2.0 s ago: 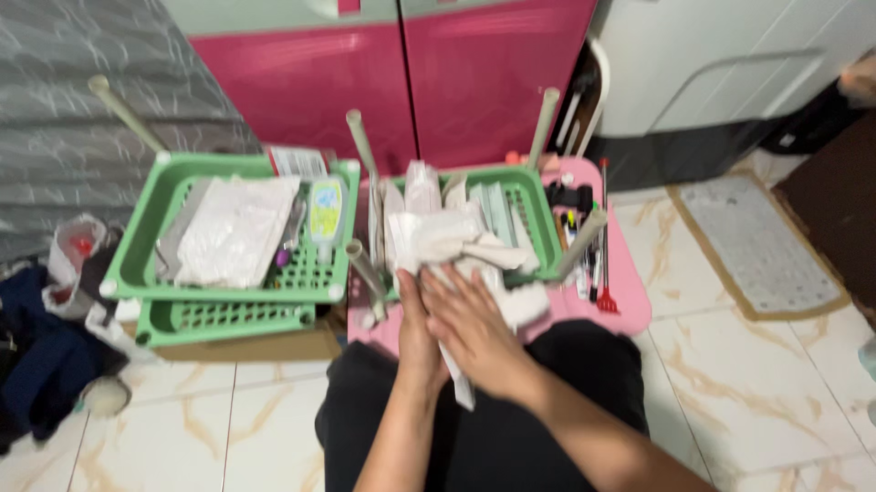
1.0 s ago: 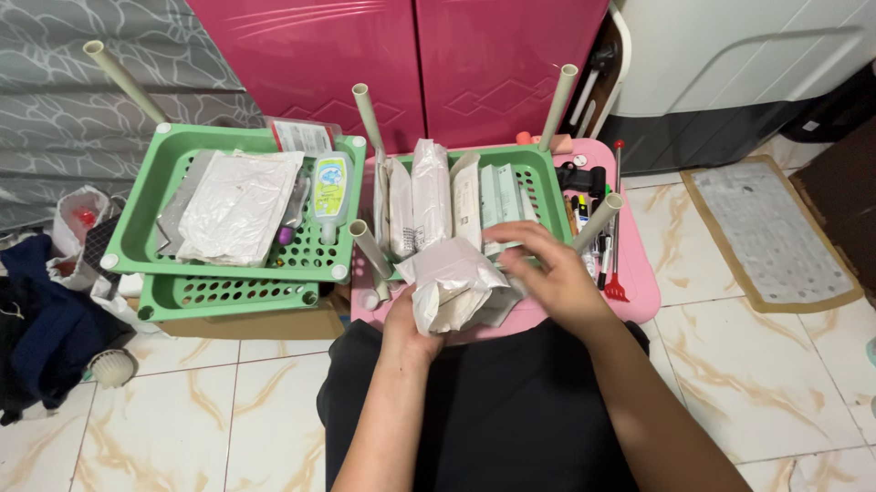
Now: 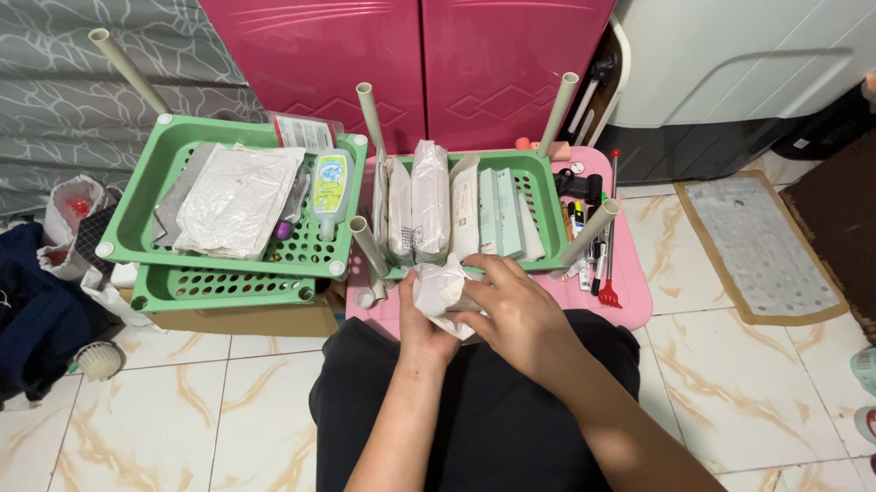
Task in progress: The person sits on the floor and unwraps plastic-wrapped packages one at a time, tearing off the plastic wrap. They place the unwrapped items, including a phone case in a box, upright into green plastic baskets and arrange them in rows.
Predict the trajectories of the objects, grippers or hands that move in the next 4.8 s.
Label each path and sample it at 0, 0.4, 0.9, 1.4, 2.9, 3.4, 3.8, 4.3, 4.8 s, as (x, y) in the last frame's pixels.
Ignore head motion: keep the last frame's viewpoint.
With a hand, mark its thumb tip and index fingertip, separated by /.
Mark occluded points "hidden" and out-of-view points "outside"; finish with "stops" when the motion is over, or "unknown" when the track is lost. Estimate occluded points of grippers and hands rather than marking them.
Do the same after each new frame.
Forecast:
white bubble mailer with barcode label: (443, 295) (441, 295) (456, 292) (472, 282) (416, 285) (466, 290) (486, 295) (451, 298) (451, 292)
slim mint-green box: (489, 210) (489, 210) (489, 210) (489, 210) (489, 210) (489, 210) (489, 210) (489, 210) (454, 191)
slim mint-green box: (508, 212) (508, 212) (508, 212) (508, 212) (508, 212) (508, 212) (508, 212) (508, 212) (465, 186)
thin cream-labelled package: (464, 206) (464, 206) (464, 206) (464, 206) (464, 206) (464, 206) (464, 206) (464, 206) (436, 182)
left hand: (410, 271)/(446, 261) (405, 290)/(435, 275) (409, 282)/(445, 272) (400, 277)/(436, 262) (332, 271)/(340, 273) (383, 270)/(390, 278) (491, 338)/(452, 268) (468, 321)/(441, 287) (467, 316)/(441, 283)
right hand: (465, 320)/(459, 295) (471, 306)/(470, 297) (479, 304)/(468, 290) (522, 270)/(519, 263) (639, 237)/(617, 236) (575, 256)/(560, 254) (518, 273)/(517, 271) (507, 240)/(504, 232) (459, 239)/(476, 209)

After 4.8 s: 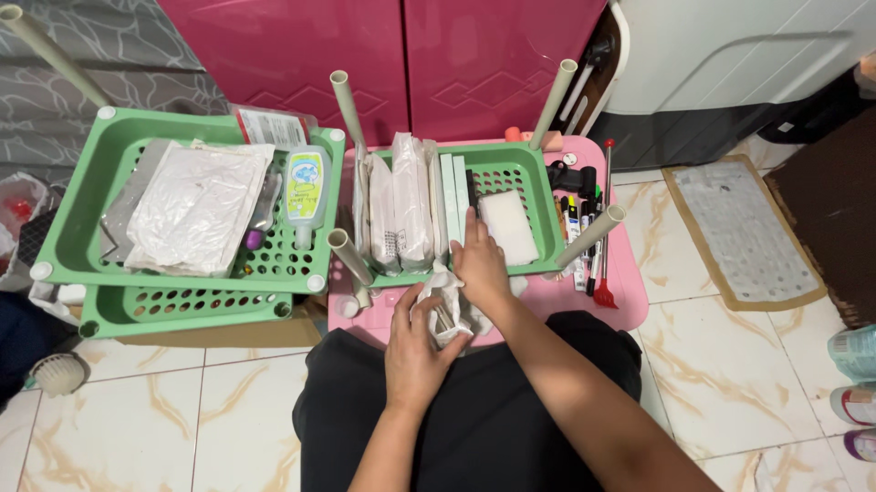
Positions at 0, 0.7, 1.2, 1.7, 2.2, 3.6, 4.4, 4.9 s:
white bubble mailer with barcode label: (446, 309) (444, 307) (441, 310) (446, 317) (450, 330) (446, 325) (429, 310) (423, 331)
black phone case with white backing: (509, 227) (509, 214) (510, 215) (511, 233) (455, 323) hidden hidden hidden
slim mint-green box: (449, 202) (483, 205) stops
slim mint-green box: (461, 195) (505, 207) stops
thin cream-labelled package: (435, 202) (454, 204) stops
left hand: (464, 334)/(435, 300) (463, 332)/(433, 298) (460, 334)/(431, 299) (465, 342)/(425, 303) (460, 347)/(425, 302) (473, 352)/(420, 297) (449, 336)/(393, 279) (404, 303)/(404, 299)
right hand: (450, 245)/(468, 212) (506, 239)/(525, 211) (504, 236)/(521, 229) (549, 234)/(556, 206) (510, 317)/(482, 308) (433, 292)/(432, 268) (436, 324)/(435, 301) (419, 364)/(427, 325)

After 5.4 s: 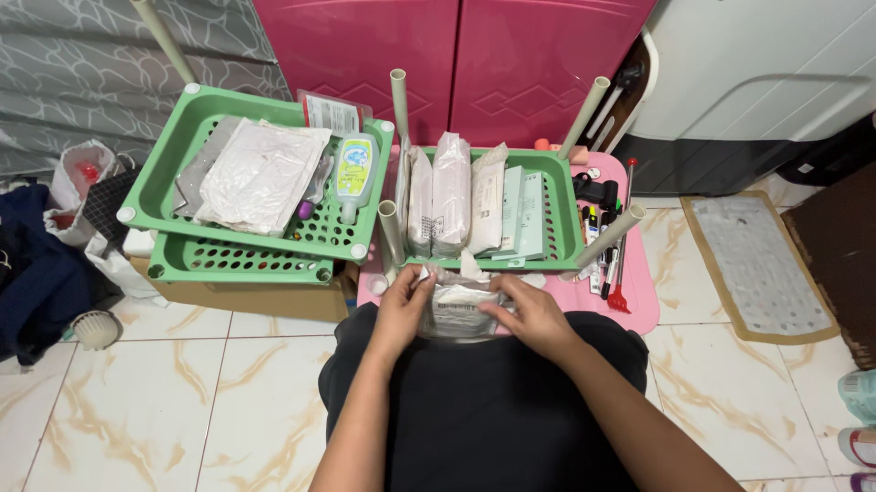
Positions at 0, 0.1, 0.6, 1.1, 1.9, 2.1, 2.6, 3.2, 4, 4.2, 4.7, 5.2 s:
white bubble mailer with barcode label: (461, 305) (464, 300) (474, 308) (530, 304) (483, 178) (486, 164) (510, 202) (479, 174) (486, 189) stops
slim mint-green box: (512, 210) (512, 210) (512, 210) (512, 210) (512, 210) (512, 210) (502, 201) (489, 187) (500, 185) stops
slim mint-green box: (531, 215) (531, 215) (531, 215) (531, 215) (531, 215) (531, 215) (531, 215) (502, 186) (515, 187) stops
left hand: (432, 277)/(436, 277) (432, 276)/(435, 277) (451, 288)/(454, 285) (515, 248)/(499, 250) (473, 209)/(463, 200) (473, 211)/(497, 174) (511, 217)/(483, 197) (489, 213)/(482, 184) (509, 218)/(506, 188) (506, 224)/(503, 194) (513, 227)/(502, 193) (294, 141)/(244, 111)
right hand: (487, 308)/(496, 291) (484, 310)/(499, 275) (501, 291)/(492, 276) (564, 276)/(560, 253) (479, 201)/(499, 160) (471, 191)/(495, 164) (533, 210)/(538, 203) (505, 202)/(510, 186) (530, 235)/(557, 209) (521, 221)/(532, 198) (528, 222)/(536, 215) (545, 218)/(556, 210)

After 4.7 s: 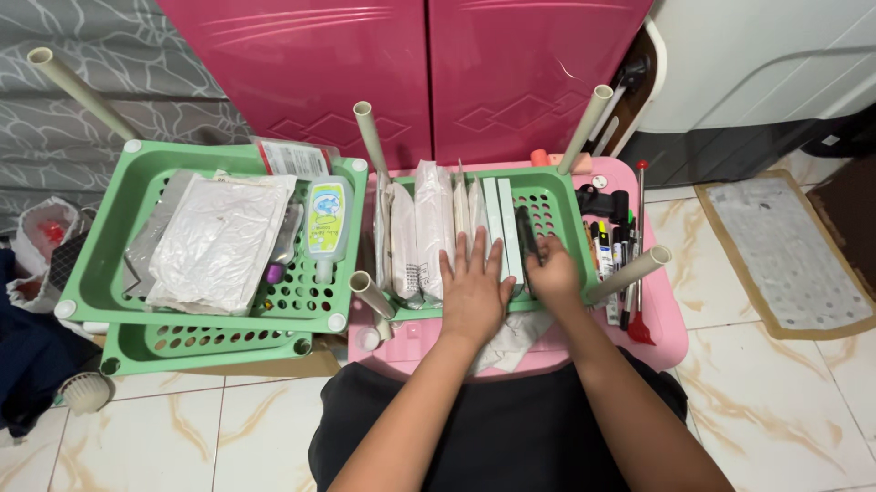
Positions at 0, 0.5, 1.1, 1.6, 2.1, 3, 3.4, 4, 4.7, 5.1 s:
black-rimmed Mickey Mouse phone case: (527, 243) (553, 232) (576, 233) (525, 308) (576, 355) (582, 332) (585, 329) (583, 316) (495, 337) (573, 237)
white mailer with QR code label: (220, 243) (217, 236) (157, 210) (447, 255) (540, 323) (542, 367) (545, 372) (552, 382) (487, 398) (463, 365)
left hand: (513, 278)/(498, 237) (246, 215)/(177, 192) (117, 222)/(111, 240) (387, 279)/(402, 294) (505, 355)/(471, 355) (517, 396)/(502, 392) (519, 409)/(503, 404) (522, 434)/(509, 418) (439, 355)/(496, 361) (419, 357)/(459, 339)
right hand: (530, 254)/(538, 245) (550, 254)/(561, 242) (569, 267)/(583, 253) (545, 362)/(533, 338) (581, 392)/(594, 378) (596, 394)/(601, 388) (606, 389)/(610, 386) (610, 403)/(611, 392) (516, 452)/(522, 431) (577, 305)/(565, 285)

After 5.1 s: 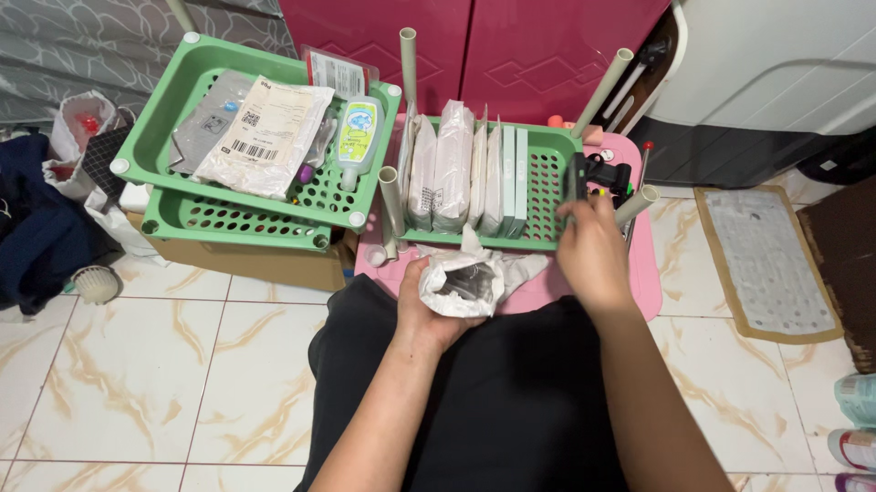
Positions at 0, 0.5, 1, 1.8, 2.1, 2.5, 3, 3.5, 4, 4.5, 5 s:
black-rimmed Mickey Mouse phone case: (575, 191) (534, 205) stops
white mailer with QR code label: (461, 284) (471, 275) (483, 288) (482, 316) (491, 325) (505, 350) (505, 344) (495, 340) (508, 353) (532, 320) (542, 301)
black item in clear plastic bag: hidden hidden hidden (610, 303) (859, 244) outside (856, 421) (550, 430) hidden hidden hidden
left hand: (428, 257)/(464, 250) (428, 255)/(472, 240) (435, 265)/(473, 244) (430, 299)/(472, 265) (434, 301)/(482, 273) (446, 312)/(508, 286) (435, 316)/(491, 284) (432, 316)/(485, 281) (545, 455)/(389, 300) (643, 466)/(516, 372) (622, 406)/(488, 283)
right hand: (571, 226)/(563, 209) (532, 258)/(528, 248) (524, 299)/(532, 273) (675, 287)/(666, 283) outside outside outside (568, 462)/(579, 446) (602, 343)/(548, 311) (572, 334)/(531, 312) (564, 314)/(526, 290)

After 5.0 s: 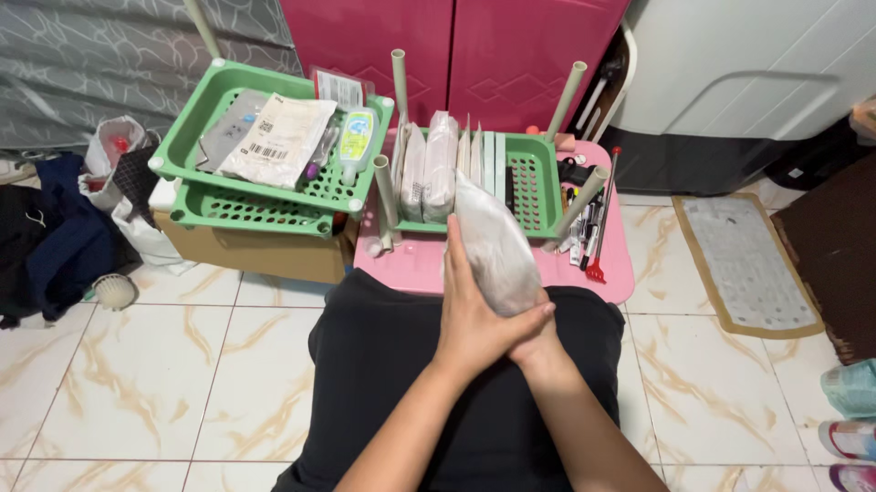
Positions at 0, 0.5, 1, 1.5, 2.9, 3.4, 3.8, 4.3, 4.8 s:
white mailer with QR code label: (495, 249) (410, 247) (410, 248) (410, 252) (430, 248) (443, 251) (434, 253) (437, 246) (441, 249)
black item in clear plastic bag: hidden hidden (481, 282) (506, 296) hidden hidden hidden hidden hidden
left hand: (549, 313)/(441, 220) (407, 243)/(405, 220) (370, 237)/(424, 207) (367, 235)/(420, 202) (451, 281)/(461, 248) (470, 288)/(477, 261) (450, 279)/(452, 249) (446, 276)/(460, 246) (458, 282)/(470, 254)
right hand: (521, 270)/(491, 254) (509, 274)/(491, 255) (497, 303)/(501, 262) (521, 315)/(526, 275) (507, 288)/(482, 272) (518, 285)/(496, 259) (506, 283)/(489, 263) (502, 279)/(493, 250) (502, 290)/(482, 270)

